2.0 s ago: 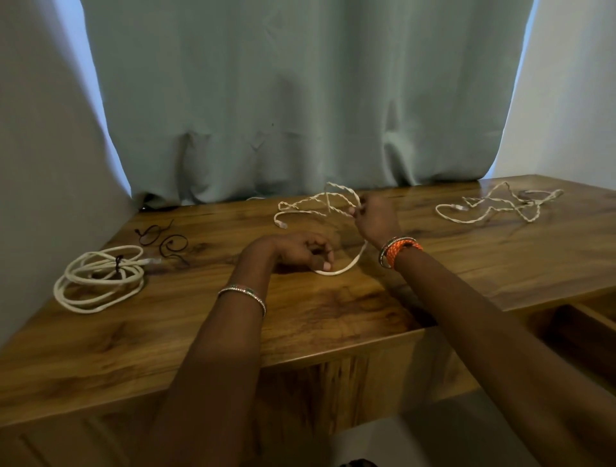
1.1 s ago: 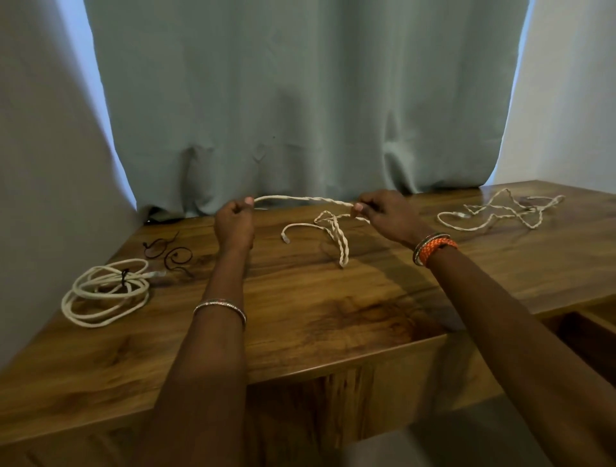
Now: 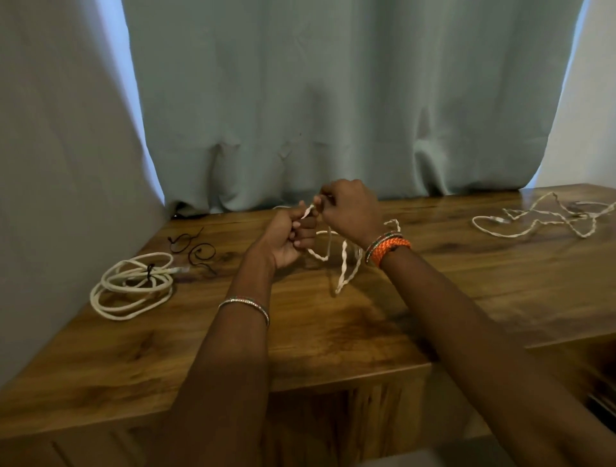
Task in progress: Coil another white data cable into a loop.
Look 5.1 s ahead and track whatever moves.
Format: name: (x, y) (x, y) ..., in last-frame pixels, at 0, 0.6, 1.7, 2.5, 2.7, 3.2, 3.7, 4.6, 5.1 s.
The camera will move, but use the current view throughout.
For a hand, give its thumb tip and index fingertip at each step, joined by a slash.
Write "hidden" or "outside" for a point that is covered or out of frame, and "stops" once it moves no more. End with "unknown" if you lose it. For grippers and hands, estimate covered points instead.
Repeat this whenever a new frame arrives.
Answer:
twisted white data cable: (332, 243) (337, 227) (363, 270) (345, 263) (347, 265) (366, 272) (337, 240) (366, 281) (342, 232)
left hand: (307, 208)/(314, 214) (303, 186)/(289, 204) (319, 216)/(325, 229) (308, 191)/(294, 213) (302, 193)/(299, 212) (285, 209)/(288, 219) (252, 210)/(264, 217) (320, 221)/(317, 232) (315, 221)/(302, 235)
right hand: (320, 195)/(322, 204) (363, 182)/(365, 190) (318, 225)/(338, 238) (323, 202)/(322, 211) (316, 209)/(316, 208) (337, 198)/(339, 208) (362, 197)/(366, 191) (315, 230)/(314, 226) (379, 248)/(367, 245)

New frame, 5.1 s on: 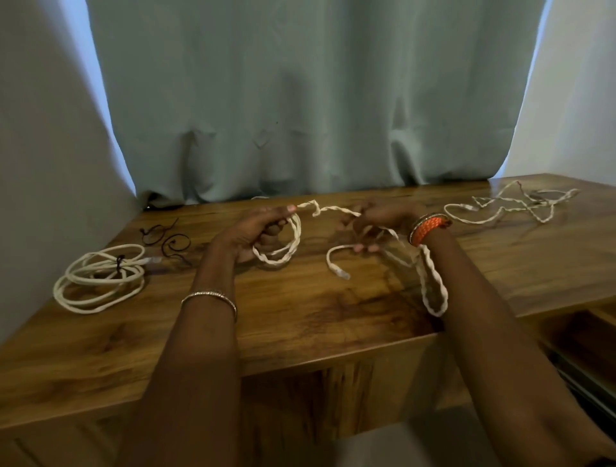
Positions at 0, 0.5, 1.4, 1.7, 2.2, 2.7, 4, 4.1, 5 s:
twisted white data cable: (318, 220) (300, 196) (306, 181) (270, 185) (288, 220) (300, 224) (287, 223) (285, 226) (268, 224)
left hand: (291, 209)/(278, 223) (221, 197)/(222, 207) (297, 142)/(280, 172) (216, 161)/(223, 171) (272, 190)/(264, 200) (289, 183)/(278, 200) (254, 193)/(259, 208) (259, 183)/(264, 202) (240, 201)/(246, 202)
right hand: (354, 235)/(342, 233) (410, 203)/(422, 201) (350, 135)/(347, 144) (319, 181)/(338, 201) (358, 208)/(352, 152) (315, 204)/(310, 217) (321, 187)/(322, 193) (298, 210)/(300, 224) (330, 229)/(330, 227)

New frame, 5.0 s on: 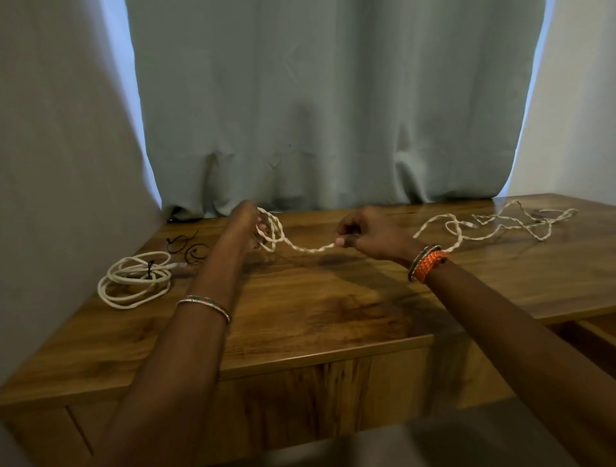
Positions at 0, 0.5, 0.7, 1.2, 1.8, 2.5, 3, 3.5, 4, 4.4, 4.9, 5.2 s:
twisted white data cable: (279, 236) (320, 259) (315, 248) (296, 234) (279, 236) (287, 237) (263, 236) (249, 238) (256, 219) (353, 229) (313, 247) (301, 240)
left hand: (255, 215)/(261, 216) (317, 223)/(312, 232) (313, 206)/(317, 230) (289, 206)/(281, 223) (254, 212)/(262, 220) (276, 210)/(279, 223) (242, 212)/(247, 225) (222, 229)/(237, 224) (219, 203)/(225, 214) (305, 195)/(307, 215) (311, 201)/(309, 225) (295, 208)/(299, 222)
right hand: (334, 241)/(334, 240) (313, 222)/(324, 217) (319, 212)/(327, 217) (393, 209)/(400, 215) (362, 241)/(388, 203) (291, 210)/(289, 207) (322, 194)/(304, 188) (325, 211)/(327, 215) (335, 241)/(337, 244) (291, 256)/(303, 264) (316, 214)/(316, 223) (315, 205)/(332, 216)

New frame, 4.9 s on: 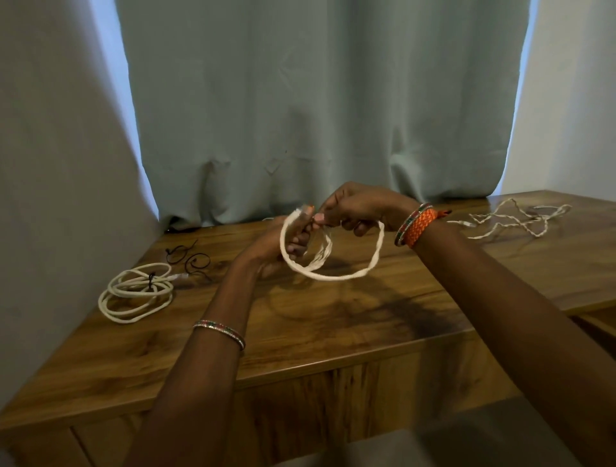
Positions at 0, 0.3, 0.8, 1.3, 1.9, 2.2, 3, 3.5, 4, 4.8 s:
twisted white data cable: (316, 252) (303, 246) (279, 224) (252, 231) (264, 244) (287, 248) (299, 241) (291, 246) (286, 232) (327, 247)
left hand: (312, 207)/(311, 231) (297, 214)/(301, 228) (268, 205)/(269, 213) (228, 221)/(237, 229) (258, 207)/(265, 218) (289, 227)/(293, 240) (298, 216)/(299, 227) (287, 219)/(301, 238) (285, 218)/(294, 219) (326, 235)/(335, 237)
right hand: (318, 219)/(318, 228) (316, 210)/(333, 220) (345, 211)/(337, 207) (354, 218)/(350, 221) (315, 263)/(311, 265) (309, 246)/(307, 249) (328, 197)/(333, 200) (329, 193)/(332, 196) (315, 189)/(320, 194) (342, 174)/(336, 185)

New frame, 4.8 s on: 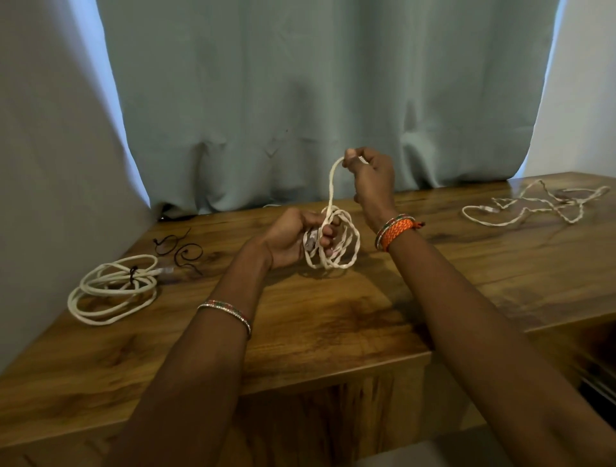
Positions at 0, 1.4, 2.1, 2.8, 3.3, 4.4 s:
twisted white data cable: (332, 237) (312, 239) (298, 225) (303, 233) (310, 229) (312, 223)
left hand: (331, 222)/(342, 225) (304, 215)/(317, 224) (289, 216)/(306, 215) (293, 223)/(304, 223) (294, 198)/(299, 215) (306, 243)/(316, 243)
right hand: (349, 151)/(343, 164) (301, 191)/(311, 210) (303, 194)/(312, 188) (299, 202)/(297, 207) (307, 194)/(307, 199) (318, 248)/(310, 245)

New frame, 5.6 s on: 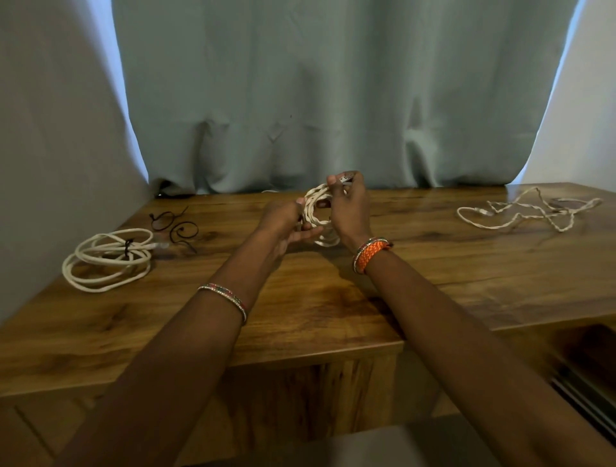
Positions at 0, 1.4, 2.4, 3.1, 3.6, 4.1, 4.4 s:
twisted white data cable: (320, 212) (312, 215) (318, 203) (318, 216) (321, 222) (323, 221) (255, 173)
left hand: (305, 203)/(315, 206) (300, 177)/(322, 194) (311, 190)/(319, 194) (323, 216)/(333, 218) (314, 205)/(328, 205) (315, 214)/(330, 215) (241, 174)/(251, 174)
right hand: (331, 173)/(334, 180) (314, 178)/(316, 173) (339, 173)/(306, 195) (323, 201)/(310, 207) (310, 196)/(298, 196) (313, 191)/(314, 201) (322, 169)/(307, 179)

